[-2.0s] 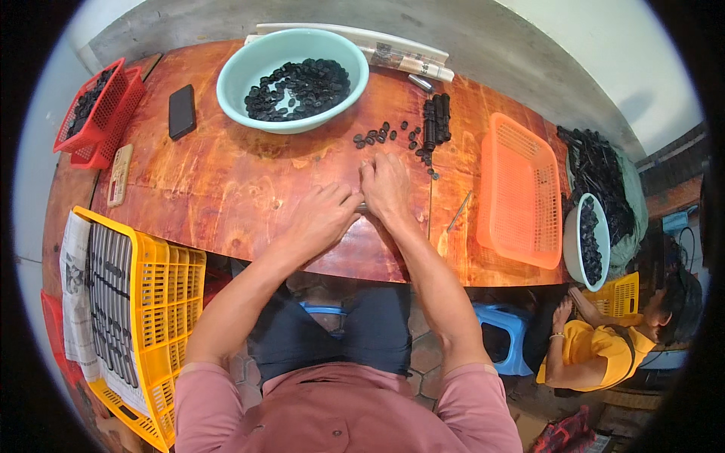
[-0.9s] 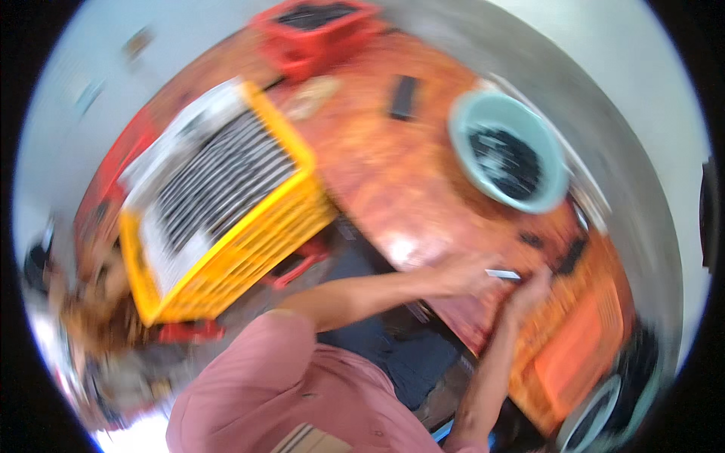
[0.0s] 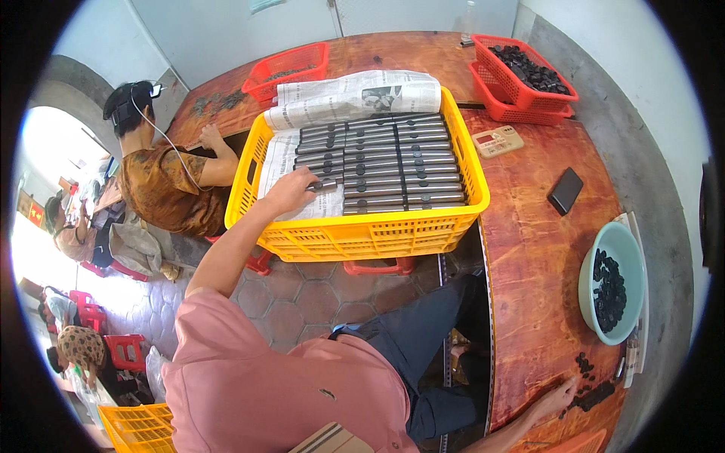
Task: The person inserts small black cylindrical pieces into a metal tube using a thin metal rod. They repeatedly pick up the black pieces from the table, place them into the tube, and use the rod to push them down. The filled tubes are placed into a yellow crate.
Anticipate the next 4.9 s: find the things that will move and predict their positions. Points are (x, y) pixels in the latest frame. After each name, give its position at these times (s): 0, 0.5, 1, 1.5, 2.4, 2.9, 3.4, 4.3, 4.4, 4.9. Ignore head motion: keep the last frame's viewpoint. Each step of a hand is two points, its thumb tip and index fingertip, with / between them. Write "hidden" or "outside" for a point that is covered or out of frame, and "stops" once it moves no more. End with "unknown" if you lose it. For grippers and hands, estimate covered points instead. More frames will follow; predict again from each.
orange plastic basket: (580, 445) (580, 445) (580, 445) (580, 445) outside outside outside stops
hollow metal tube with side hole: hidden hidden hidden hidden hidden outside outside (557, 436) (542, 422) (533, 394)
left hand: (314, 194)/(317, 180) (325, 193)/(325, 182) (326, 189)/(332, 176) (334, 135)/(339, 124) (350, 156)/(358, 141) unknown
right hand: (575, 377)/(574, 377) (577, 377)/(568, 379) (567, 383)/(565, 378) outside outside outside outside outside (529, 436)/(542, 432) (511, 396)/(515, 385)

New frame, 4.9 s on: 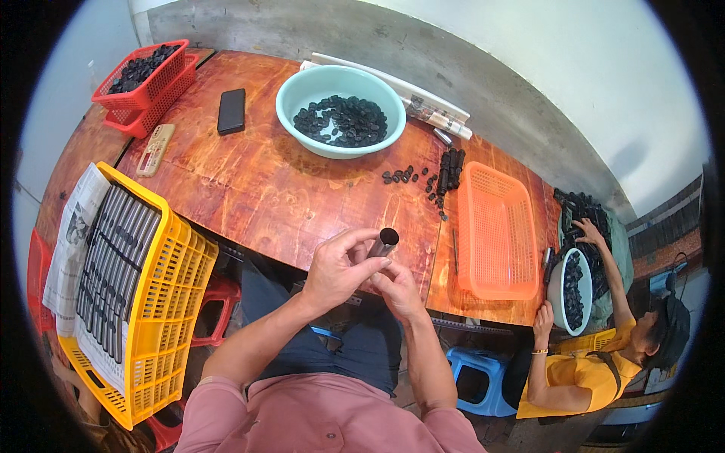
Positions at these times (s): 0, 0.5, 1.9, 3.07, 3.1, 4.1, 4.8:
hollow metal tube with side hole: (379, 251) (380, 258) (76, 171) hidden hidden hidden hidden
left hand: (382, 261)/(377, 237) (389, 261)/(382, 243) (90, 166)/(95, 167) (255, 206)/(265, 189) (264, 207)/(275, 190) (322, 217)/(324, 215) (322, 217)/(323, 215)
right hand: (372, 272)/(364, 262) (375, 281)/(366, 271) (386, 259)/(386, 256) (384, 282)/(382, 275) (389, 287)/(388, 280) (519, 285)/(534, 284) (532, 281)/(538, 278)

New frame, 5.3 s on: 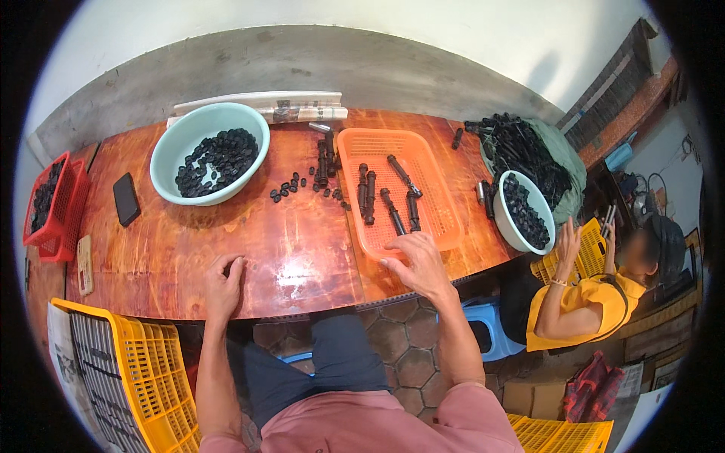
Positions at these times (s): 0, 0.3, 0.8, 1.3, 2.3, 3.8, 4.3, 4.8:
orange plastic basket: (397, 191) (397, 191) (397, 191) (397, 191) (397, 191) (387, 186) (405, 181) (404, 174)
left hand: (238, 261)/(241, 259) (238, 261)/(241, 258) (236, 261)/(239, 258) (238, 259)/(241, 256) (239, 251)/(242, 248) (248, 260)/(255, 249) stops
right hand: (388, 260)/(394, 248) (415, 247)/(419, 239) (458, 255)/(461, 249) (441, 232)/(441, 225) (414, 215)/(419, 207) (335, 242)/(337, 222) (384, 226)/(380, 201) (388, 224)/(390, 197)

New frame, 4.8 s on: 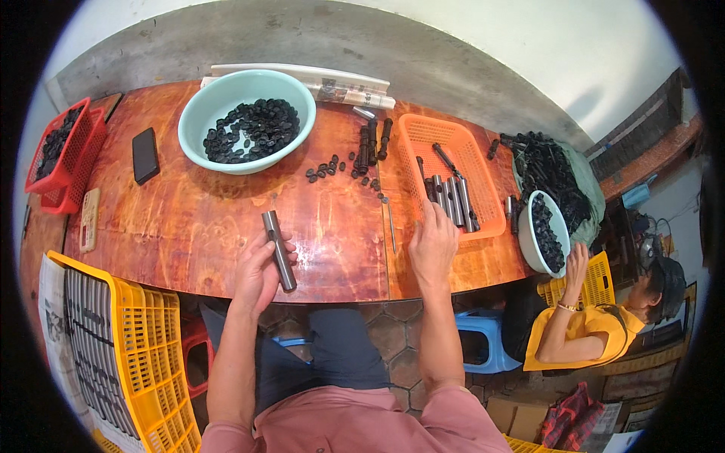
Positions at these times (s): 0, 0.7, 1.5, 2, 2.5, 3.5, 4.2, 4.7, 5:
orange plastic basket: (450, 177) (446, 143) stops
hollow metal tube with side hole: (279, 251) (282, 251) (289, 247) (284, 246) (285, 245) (280, 241) (277, 245) (264, 236) (268, 235)
long black plastic insert: (362, 149) (362, 149) (362, 149) (362, 149) (370, 163) (321, 249) (303, 271) (308, 302) (310, 304)
left hand: (273, 239)/(280, 228) (277, 240)/(283, 224) (285, 246)/(285, 219) (281, 242)/(285, 221) (281, 240)/(285, 220) (274, 235)/(279, 216) (283, 242)/(285, 225) (252, 228)/(266, 222) (258, 229)/(272, 223)
right hand: (424, 224)/(431, 197) (424, 174)/(428, 155) (404, 220)/(407, 214) (366, 167)/(377, 163) (377, 183)/(384, 180) (330, 266)/(327, 259) (317, 272)/(301, 269) (320, 303)/(307, 300) (316, 304)/(306, 300)

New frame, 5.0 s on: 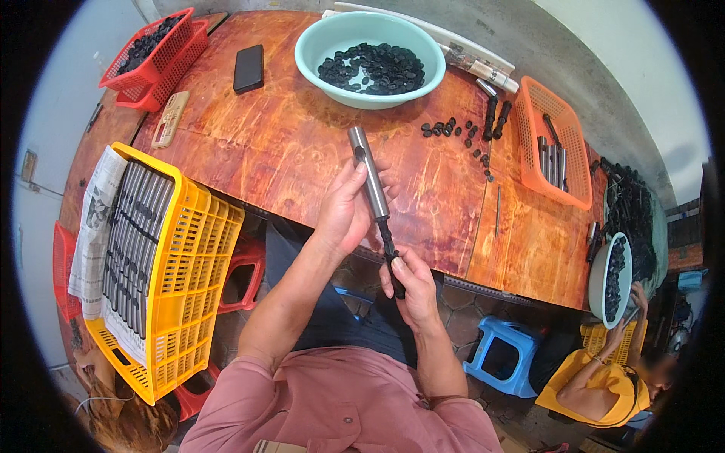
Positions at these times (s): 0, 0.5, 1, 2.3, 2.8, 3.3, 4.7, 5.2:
hollow metal tube with side hole: (369, 173) (386, 184) (414, 191) (435, 215) (433, 215) (429, 216) (365, 209) (363, 210)
long black plastic insert: (392, 256) (395, 261) (393, 266) (396, 280) (396, 279) (396, 281) (389, 284) (388, 281)
left hand: (362, 164)/(377, 163) (386, 181)/(396, 174) (408, 249)/(417, 229) (409, 258)/(419, 248) (407, 259)/(418, 248) (405, 257)/(419, 251) (351, 163)/(369, 169) (350, 164)/(368, 174)
right hand: (396, 258)/(384, 252) (400, 256)/(385, 250) (437, 250)/(433, 235) (436, 221)/(424, 211) (434, 222)/(422, 212) (432, 223)/(417, 214) (400, 272)/(381, 261) (396, 272)/(373, 268)

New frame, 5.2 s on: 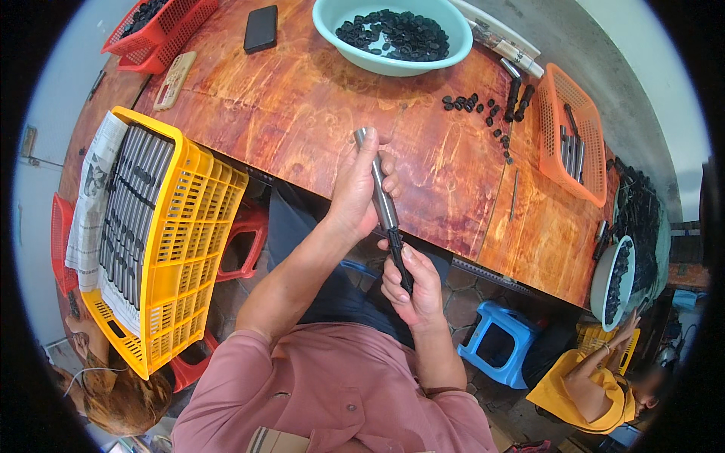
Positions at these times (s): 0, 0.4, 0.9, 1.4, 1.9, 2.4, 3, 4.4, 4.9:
hollow metal tube with side hole: (377, 180) (373, 181) (374, 184) (376, 187) (376, 191) (374, 191) (372, 192) (394, 215) (405, 225)
long black plastic insert: (399, 258) (399, 257) (398, 256) (411, 260) (401, 257) (398, 256) (399, 255) (411, 276) (415, 283)
left hand: (368, 130)/(386, 142) (359, 131)/(381, 144) (353, 132)/(380, 147) (369, 136)/(385, 148) (369, 147)/(380, 155) (363, 146)/(381, 151) (358, 144)/(379, 152) (380, 164)/(413, 173) (384, 180)/(422, 183)
right hand: (408, 249)/(383, 243) (405, 249)/(382, 245) (400, 252)/(384, 244) (474, 277)/(462, 221) (398, 252)/(391, 242) (393, 256)/(387, 242) (392, 257)/(390, 241) (473, 278)/(465, 217) (484, 252)/(452, 208)

